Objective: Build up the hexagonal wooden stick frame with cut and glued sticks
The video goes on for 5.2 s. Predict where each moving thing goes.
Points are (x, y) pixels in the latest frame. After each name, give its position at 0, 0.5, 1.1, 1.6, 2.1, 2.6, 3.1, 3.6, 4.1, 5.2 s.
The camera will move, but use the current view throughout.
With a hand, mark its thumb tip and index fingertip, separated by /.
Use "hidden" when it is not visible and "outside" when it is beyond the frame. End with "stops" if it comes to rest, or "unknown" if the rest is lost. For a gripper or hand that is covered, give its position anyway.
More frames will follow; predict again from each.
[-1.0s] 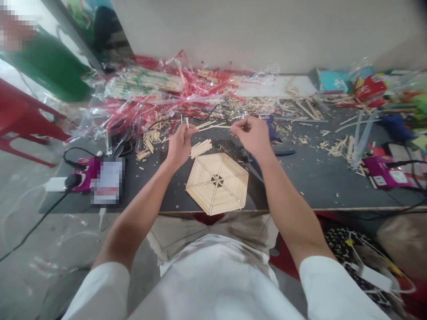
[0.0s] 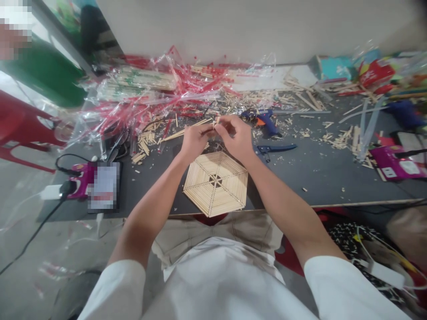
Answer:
blue cutting pliers: (264, 151) (264, 151) (264, 151) (264, 151) (263, 156) (244, 144) (238, 148) (236, 147) (256, 149) (283, 152)
short wooden guide stick: (213, 127) (217, 129) (216, 130) (213, 136) (214, 140) (214, 148) (212, 149) (206, 150) hidden hidden
short wooden stick: (217, 122) (220, 124) (219, 126) (216, 130) (216, 135) (216, 144) (215, 145) (208, 148) hidden hidden
left hand: (212, 131)/(218, 133) (210, 138)/(217, 141) (213, 137)/(219, 140) (218, 136)/(218, 141) (219, 141)/(218, 145) (218, 149)/(217, 154) (221, 151)/(217, 155) (211, 148)/(208, 155) (186, 136)/(186, 145) (178, 134)/(179, 132)
right hand: (217, 126)/(215, 125) (216, 125)/(218, 130) (215, 129)/(219, 132) (241, 138)/(241, 135) (272, 163)/(269, 149) (241, 153)/(250, 156) (230, 150)/(245, 160) (237, 149)/(247, 157) (257, 157)/(270, 151) (279, 157)/(288, 147)

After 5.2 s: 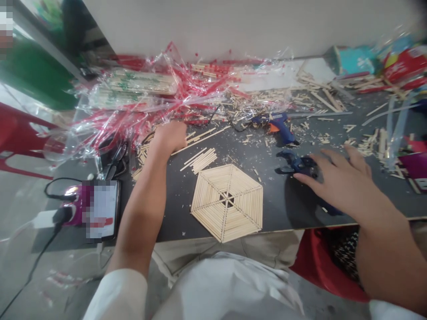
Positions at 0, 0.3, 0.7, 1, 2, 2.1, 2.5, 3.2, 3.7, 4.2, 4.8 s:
blue cutting pliers: (304, 166) (330, 161) (330, 161) (330, 161) (330, 161) (330, 161) (330, 161) (330, 161) (310, 173) (282, 160) (236, 132)
short wooden guide stick: hidden hidden (217, 111) (219, 125) (217, 129) (217, 129) (219, 129) (204, 130) (205, 136) (206, 138) (207, 139)
long wooden stick: (195, 139) (194, 103) (225, 103) (227, 101) (224, 102) (224, 103) (242, 86) (220, 103) (222, 113) (221, 119) (221, 121)
left hand: (181, 144)/(182, 142) (193, 119)/(187, 118) (222, 125)/(224, 118) (226, 135)/(221, 129) (219, 140)/(219, 133) (219, 140)/(219, 135) (228, 132)/(226, 129) (215, 134)/(211, 132) (217, 141)/(212, 141) (218, 141)/(214, 142) (215, 140)/(216, 143)
right hand: (297, 170)/(306, 156) (246, 129)/(242, 124) (208, 102)/(222, 111) (220, 104)/(229, 113) (216, 134)/(221, 132) (216, 133)/(221, 132) (221, 122)/(229, 121) (290, 176)/(289, 160) (309, 189)/(309, 154) (284, 170)/(277, 164) (237, 145)/(241, 147)

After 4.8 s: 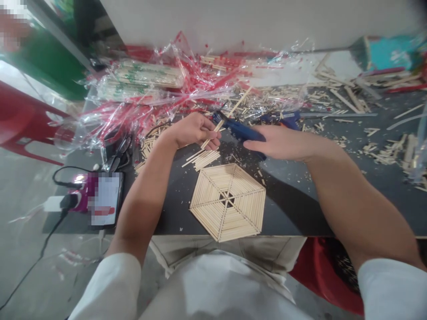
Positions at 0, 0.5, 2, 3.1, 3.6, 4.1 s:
blue cutting pliers: (240, 131) (241, 129) (234, 128) (245, 155) stops
short wooden guide stick: (211, 136) (212, 135) (204, 131) (201, 121) (198, 107) (199, 103)
left hand: (218, 137)/(220, 141) (217, 138)/(218, 142) (201, 140)/(197, 146) (198, 127)/(195, 136) (195, 116)/(190, 128) (197, 116)/(196, 124)
right hand: (241, 144)/(245, 146) (234, 143)/(249, 151) (232, 136)/(249, 148) unknown

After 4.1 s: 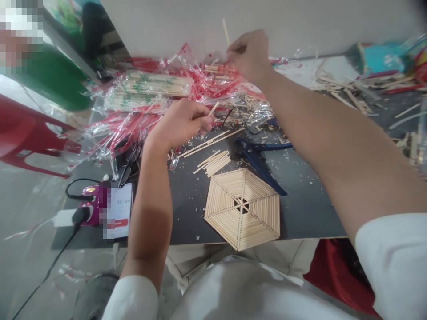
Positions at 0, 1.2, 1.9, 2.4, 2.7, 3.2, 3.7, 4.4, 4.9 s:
blue cutting pliers: (257, 158) (257, 158) (257, 158) (257, 158) (257, 158) (256, 154) (254, 151) (271, 147) (273, 145)
short wooden guide stick: (213, 110) (225, 126) (227, 129) (240, 119) (229, 126) (221, 129) (220, 131) (223, 131) (235, 137)
short wooden stick: hidden (230, 125) (231, 125) (246, 108) (234, 117) (226, 123) (224, 125) (228, 125) (238, 134)
left hand: (210, 123)/(209, 131) (228, 139)/(222, 139) (226, 141)/(222, 143) (243, 127)/(242, 131) (238, 128)/(236, 132) (234, 135)/(227, 138) (228, 135)/(225, 138) (232, 138)/(228, 141) (243, 145)/(238, 149)

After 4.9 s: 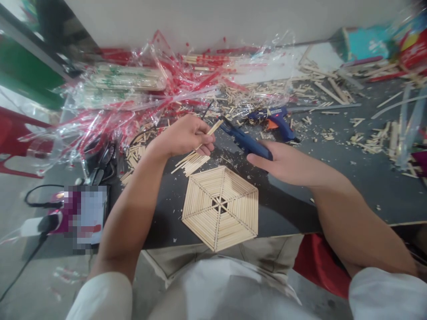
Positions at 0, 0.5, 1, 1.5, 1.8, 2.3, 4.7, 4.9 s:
blue cutting pliers: (247, 142) (246, 140) (242, 140) (241, 126) (240, 117) (238, 137) (254, 166) (254, 166)
short wooden guide stick: (209, 134) (217, 137) (214, 139) (209, 140) (204, 135) (191, 131) (184, 132) (184, 132)
short wooden stick: (212, 131) (221, 133) (218, 136) (213, 136) (207, 132) hidden hidden hidden
left hand: (218, 143)/(213, 147) (223, 147)/(218, 152) (222, 147)/(218, 150) (220, 145)/(216, 148) (214, 143)/(210, 146) (187, 140)/(184, 146) (177, 137)/(177, 135) (177, 127)/(177, 130)
right hand: (244, 156)/(258, 162) (244, 153)/(256, 159) (237, 147)/(257, 163) unknown

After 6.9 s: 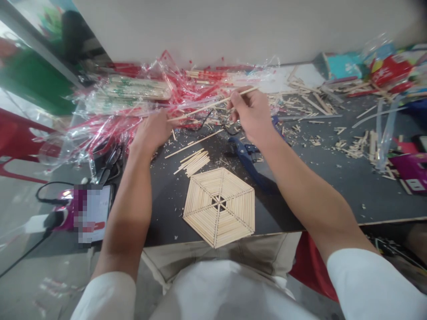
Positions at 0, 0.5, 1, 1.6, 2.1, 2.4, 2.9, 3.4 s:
short wooden guide stick: hidden (185, 105) (213, 128) (213, 135) hidden hidden hidden hidden
long wooden stick: (212, 105) (226, 109) (218, 109) (218, 112) (219, 113) (218, 112) (218, 110) (217, 107)
left hand: (174, 122)/(171, 121) (182, 115)/(187, 120) (214, 138)/(223, 139) (215, 142)/(210, 148) (207, 136)/(205, 142) (170, 126)/(174, 119) (211, 139)/(210, 145) (211, 139)/(212, 144)
right hand: (227, 86)/(227, 101) (215, 109)/(224, 116) (208, 119)/(216, 122) (204, 131)/(216, 130) (212, 134)/(219, 135) (208, 133)/(219, 133) (208, 133)/(219, 133) (205, 130)/(218, 131)

